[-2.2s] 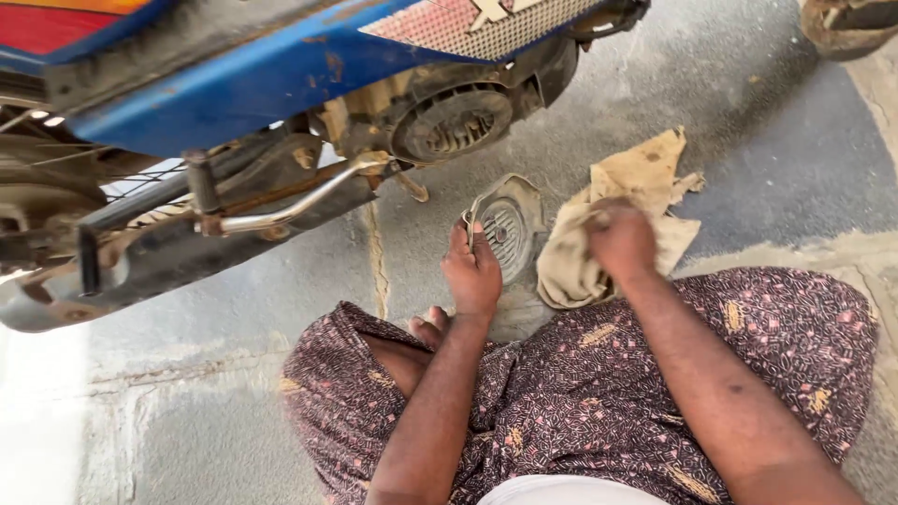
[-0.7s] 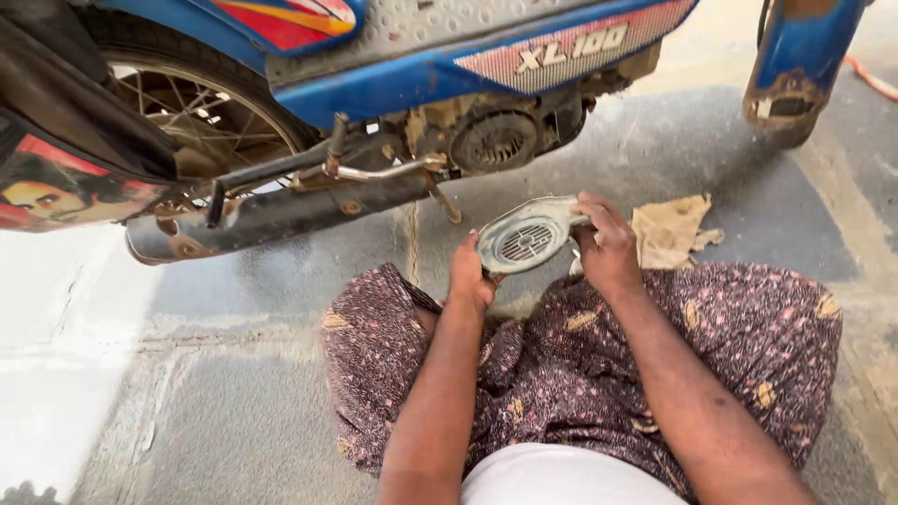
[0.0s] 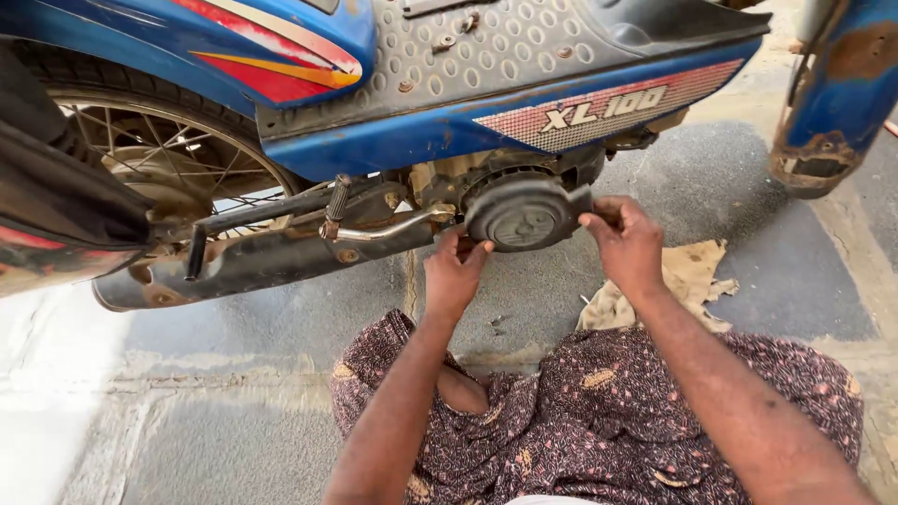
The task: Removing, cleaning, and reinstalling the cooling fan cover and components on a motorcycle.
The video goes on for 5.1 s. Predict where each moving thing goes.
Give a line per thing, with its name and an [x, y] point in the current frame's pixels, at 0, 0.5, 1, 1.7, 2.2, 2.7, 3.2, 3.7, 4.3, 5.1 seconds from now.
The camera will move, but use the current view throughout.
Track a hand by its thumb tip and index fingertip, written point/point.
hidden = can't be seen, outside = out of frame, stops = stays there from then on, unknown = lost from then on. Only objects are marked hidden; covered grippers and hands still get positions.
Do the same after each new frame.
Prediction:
round vented fan cover: [523, 215] [516, 203] [512, 207] [515, 196] [514, 200] [516, 200] [522, 199] [520, 193] [520, 194] [512, 191]
left hand: [491, 244]/[471, 231] [478, 227]/[462, 219] [477, 228]/[465, 225] [474, 220]/[465, 216] [469, 221]/[458, 215] [493, 220]/[468, 226] [500, 225]/[462, 219] [494, 220]/[463, 209] [488, 223]/[465, 221] [477, 230]/[468, 224]
right hand: [582, 219]/[595, 207] [573, 198]/[587, 198] [576, 197]/[593, 198] [546, 202]/[569, 184] [555, 198]/[583, 188] [517, 258]/[538, 257] [500, 314]/[528, 282] [491, 306]/[503, 271] [480, 277]/[498, 248] [535, 159]/[546, 155]

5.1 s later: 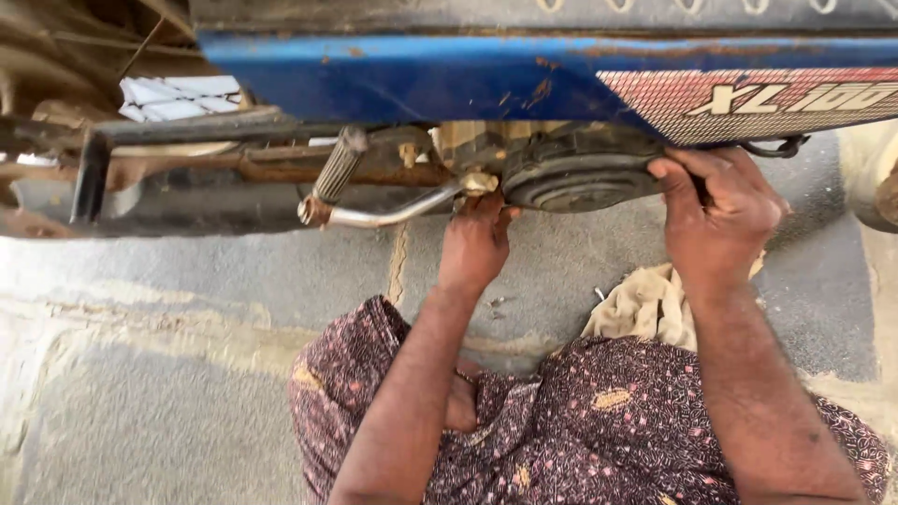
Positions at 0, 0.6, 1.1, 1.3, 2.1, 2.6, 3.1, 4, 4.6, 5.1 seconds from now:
round vented fan cover: [586, 180] [589, 191] [594, 180] [588, 178] [584, 169] [576, 163] [576, 166] [577, 170] [583, 181] [586, 179]
small metal screw: [498, 300] [498, 300] [496, 299] [490, 298] [507, 238] [527, 167] [531, 162] hidden hidden [530, 167]
left hand: [511, 211]/[501, 199] [499, 212]/[502, 198] [499, 211]/[506, 200] [498, 215]/[510, 203] [493, 215]/[503, 202] [496, 208]/[499, 200] [496, 209]/[499, 200] [501, 202]/[501, 199] stops
right hand: [656, 155]/[673, 153] [677, 162]/[679, 180] [508, 311]/[501, 298] [507, 311]/[495, 297] [530, 189]/[527, 178] [515, 181]/[510, 174] [515, 176]/[526, 174] [508, 176]/[513, 173] [512, 245]/[536, 242] [475, 300]/[478, 296]

